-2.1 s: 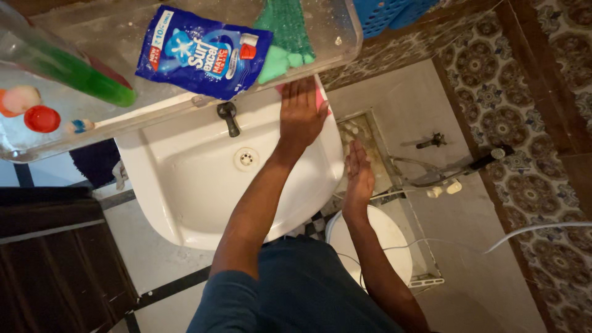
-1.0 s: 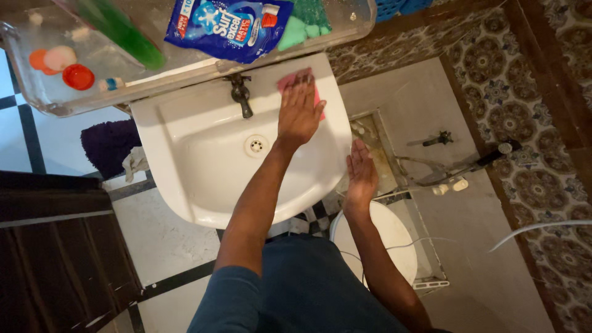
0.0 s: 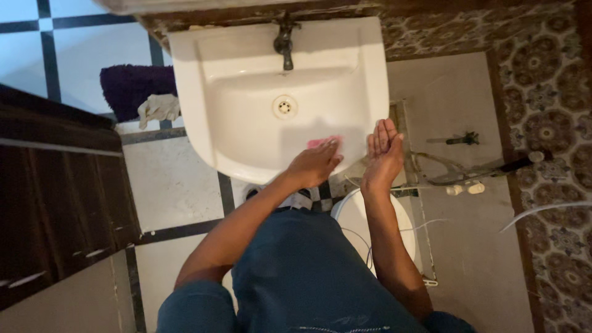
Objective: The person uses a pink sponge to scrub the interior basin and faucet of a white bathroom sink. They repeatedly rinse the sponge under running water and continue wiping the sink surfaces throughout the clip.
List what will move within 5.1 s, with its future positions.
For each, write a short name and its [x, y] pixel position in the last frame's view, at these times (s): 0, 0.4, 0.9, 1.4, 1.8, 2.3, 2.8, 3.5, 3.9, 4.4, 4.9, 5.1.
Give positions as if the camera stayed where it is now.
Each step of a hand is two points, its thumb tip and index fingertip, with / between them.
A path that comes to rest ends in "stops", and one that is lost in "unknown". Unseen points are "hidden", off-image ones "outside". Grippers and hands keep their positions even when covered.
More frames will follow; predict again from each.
pink sponge: [324, 144] [251, 147] [218, 115] [216, 87] [226, 91] [237, 105] [279, 144] [343, 104] [342, 79] [320, 90] [340, 81] [342, 78]
left hand: [339, 158]/[334, 141] [271, 157]/[265, 152] [245, 137]/[229, 114] [240, 117]/[226, 84] [241, 118]/[238, 90] [252, 127]/[250, 106] [277, 146]/[293, 135] [348, 109]/[341, 94] [349, 78]/[337, 80] [330, 81]/[303, 85] [345, 76]/[329, 79] [341, 72]/[338, 75]
right hand: [403, 136]/[387, 120] [371, 129]/[355, 114] [356, 133]/[339, 121] [354, 137]/[338, 124] [352, 141]/[339, 128] [354, 144]/[340, 130] [363, 141]/[349, 126] [392, 120]/[375, 109] [395, 113]/[376, 103] [401, 113]/[382, 102] [403, 115]/[384, 104] [397, 113]/[378, 104]

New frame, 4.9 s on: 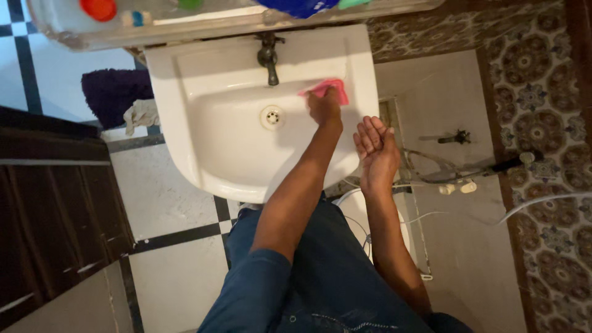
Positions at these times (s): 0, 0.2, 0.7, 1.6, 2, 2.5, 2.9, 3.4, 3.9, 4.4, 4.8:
pink sponge: [327, 92] [329, 90] [302, 88] [220, 96] [213, 96] [216, 111] [277, 145] [311, 144] [326, 112] [326, 149] [324, 137]
left hand: [332, 87]/[315, 90] [327, 84]/[324, 86] [292, 85]/[291, 82] [206, 95]/[209, 91] [193, 89]/[197, 84] [210, 106]/[213, 111] [280, 137]/[275, 129] [261, 121]/[265, 120] [250, 123]/[257, 120] [242, 125]/[249, 123] [246, 128]/[254, 126]
right hand: [393, 131]/[373, 119] [387, 130]/[367, 120] [378, 134]/[359, 124] [325, 126]/[306, 120] [298, 118]/[280, 111] [249, 126]/[251, 118] [275, 135]/[273, 118] [303, 163]/[309, 154] [305, 133]/[314, 99] [296, 159]/[317, 146] [289, 151]/[313, 131]

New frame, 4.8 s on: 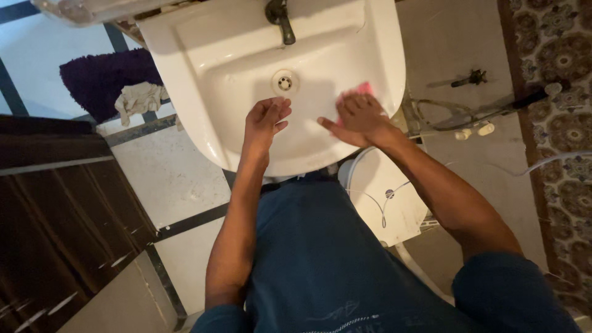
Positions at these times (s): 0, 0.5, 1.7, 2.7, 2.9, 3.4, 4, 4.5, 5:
pink sponge: [356, 103] [282, 140] [251, 160] [185, 107] [176, 84] [164, 51] [177, 54] [221, 42] [240, 52]
left hand: [276, 103]/[282, 100] [232, 103]/[239, 97] [185, 120]/[193, 111] [148, 167]/[149, 141] [153, 162]/[154, 138] [150, 150]/[153, 130] [143, 144]/[153, 125] [156, 136]/[167, 120] [162, 119]/[171, 104]
right hand: [322, 122]/[341, 98] [256, 155]/[265, 133] [245, 203]/[234, 149] [179, 131]/[169, 90] [163, 107]/[152, 63] [148, 77]/[138, 28] [163, 80]/[158, 33] [198, 61]/[203, 10] [232, 78]/[225, 38]

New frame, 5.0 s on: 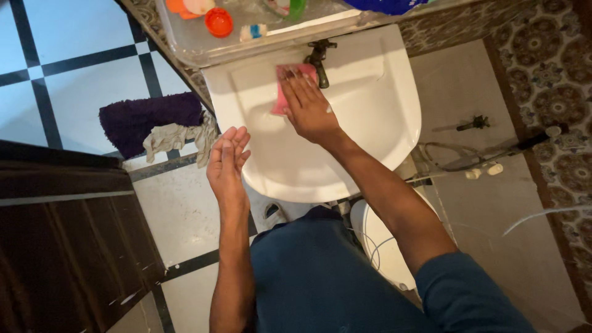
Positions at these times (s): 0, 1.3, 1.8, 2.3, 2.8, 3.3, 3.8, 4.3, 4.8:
pink sponge: [294, 89] [348, 64] [378, 55] [382, 56] [397, 109] [393, 156] [377, 164] [338, 188] [333, 196]
left hand: [226, 143]/[232, 130] [278, 117]/[282, 108] [305, 114]/[309, 109] [310, 126]/[314, 122] [340, 137]/[344, 133] [361, 148]/[366, 145] [336, 147]/[341, 143] [309, 149]/[315, 142] [296, 160]/[296, 142]
right hand: [284, 110]/[284, 77] [336, 75]/[339, 49] [361, 60]/[378, 31] [367, 53]/[392, 32] [374, 110]/[410, 94] [366, 156]/[403, 141] [351, 171]/[380, 148] [312, 198]/[338, 166] [314, 213]/[328, 175]

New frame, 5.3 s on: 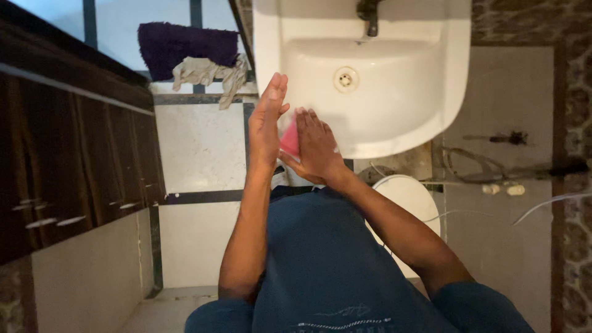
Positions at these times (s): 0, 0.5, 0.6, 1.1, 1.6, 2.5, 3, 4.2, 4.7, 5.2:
pink sponge: [295, 139] [284, 109] [283, 106] [276, 105] [263, 77] [266, 29] [313, 63] [365, 74] [367, 82] [363, 81]
left hand: [273, 94]/[276, 75] [244, 95]/[248, 78] [247, 94]/[251, 77] [239, 76]/[244, 59] [216, 78]/[223, 62] [223, 87]/[231, 73] [239, 83]/[246, 72] [387, 1]/outside outside [373, 31]/[360, 5]
right hand: [280, 155]/[302, 110] [262, 116]/[294, 86] [262, 111]/[295, 85] [278, 116]/[279, 88] [252, 112]/[252, 73] [258, 49]/[269, 12] [320, 55]/[307, 53] [371, 63]/[363, 57] [365, 69]/[354, 65] [360, 70]/[354, 66]

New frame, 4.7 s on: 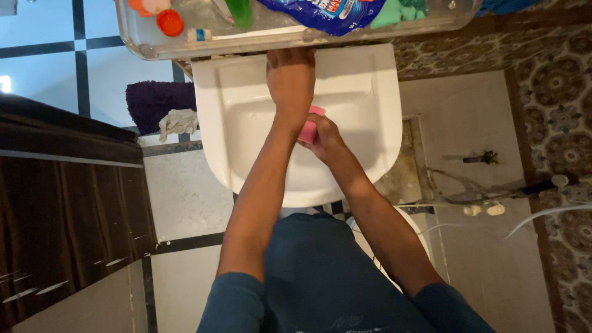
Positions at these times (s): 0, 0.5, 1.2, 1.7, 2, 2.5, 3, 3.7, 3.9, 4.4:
pink sponge: [312, 125] [310, 124] [305, 128] [299, 118] [302, 132] [294, 131] [303, 135] [313, 135] [312, 137] [298, 137]
dark metal faucet handle: [298, 51] [298, 51] [299, 66] [304, 59] stops
left hand: [309, 50]/[298, 44] [297, 88]/[280, 69] [311, 76]/[293, 65] [302, 120]/[292, 111] [300, 121]/[294, 124] [286, 129]/[284, 120] [290, 127]/[294, 115] [306, 115]/[301, 119] [308, 117]/[304, 118] [286, 123]/[291, 122]
right hand: [307, 115]/[300, 111] [303, 115]/[300, 111] [298, 120]/[294, 112] [308, 118]/[302, 123] [308, 120]/[301, 110] [304, 126]/[304, 116] [310, 118]/[305, 111] [315, 116]/[305, 121] [314, 114]/[301, 118] [303, 114]/[298, 118]

